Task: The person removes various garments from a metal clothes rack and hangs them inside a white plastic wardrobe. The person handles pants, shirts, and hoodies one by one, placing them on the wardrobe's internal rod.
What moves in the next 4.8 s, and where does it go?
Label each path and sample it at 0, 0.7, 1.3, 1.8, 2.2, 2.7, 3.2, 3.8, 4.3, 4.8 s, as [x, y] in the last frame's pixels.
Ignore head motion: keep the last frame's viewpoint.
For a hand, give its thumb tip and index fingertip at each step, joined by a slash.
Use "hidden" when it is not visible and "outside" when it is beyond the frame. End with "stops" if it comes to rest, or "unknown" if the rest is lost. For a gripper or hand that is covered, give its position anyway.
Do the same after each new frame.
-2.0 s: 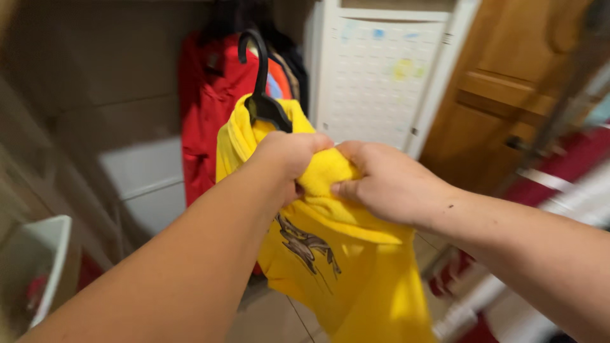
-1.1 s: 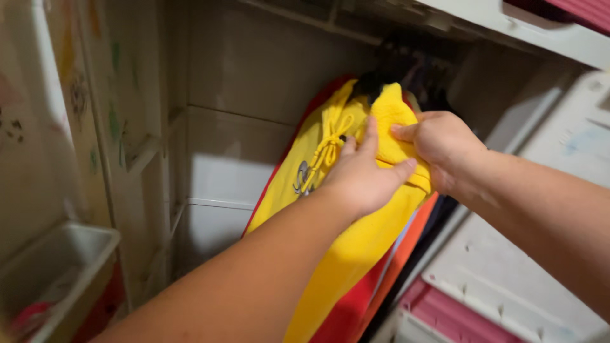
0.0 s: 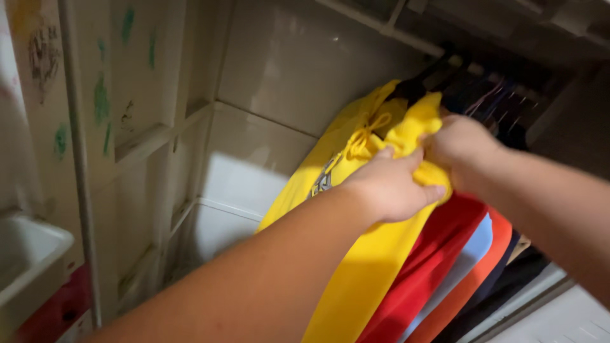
yellow hoodie on black hanger: [357, 210] [361, 228] stops
left hand: [443, 191]/[419, 146] [444, 288]/[420, 237] outside unknown
right hand: [422, 136]/[419, 129] [414, 227]/[425, 179] outside unknown

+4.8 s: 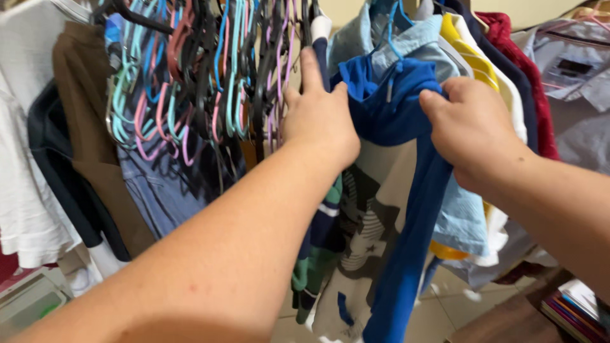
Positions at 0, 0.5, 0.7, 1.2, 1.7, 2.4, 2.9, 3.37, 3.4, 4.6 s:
blue and white printed hoodie on blue hanger: [386, 205] [374, 314] outside outside outside hidden hidden outside outside outside
left hand: [334, 127]/[343, 86] [401, 146]/[375, 141] [352, 195]/[334, 199] outside/[2, 296] outside unknown
right hand: [419, 93]/[425, 116] [367, 207]/[350, 203] [304, 254]/[299, 265] outside unknown

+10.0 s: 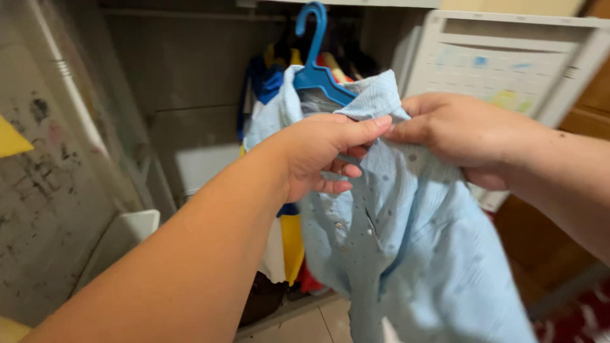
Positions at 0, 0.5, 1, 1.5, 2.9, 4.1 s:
light blue dotted shirt on blue hanger: [400, 224] [285, 151] [237, 94] [249, 93] [261, 165] [261, 165]
left hand: [387, 120]/[372, 142] [310, 137]/[255, 93] [209, 115]/[202, 106] [201, 107]/[203, 98] [285, 172]/[284, 159] outside
right hand: [390, 132]/[371, 136] [276, 58]/[268, 69] [234, 16]/[237, 23] [246, 22]/[249, 24] [303, 189]/[297, 188] outside

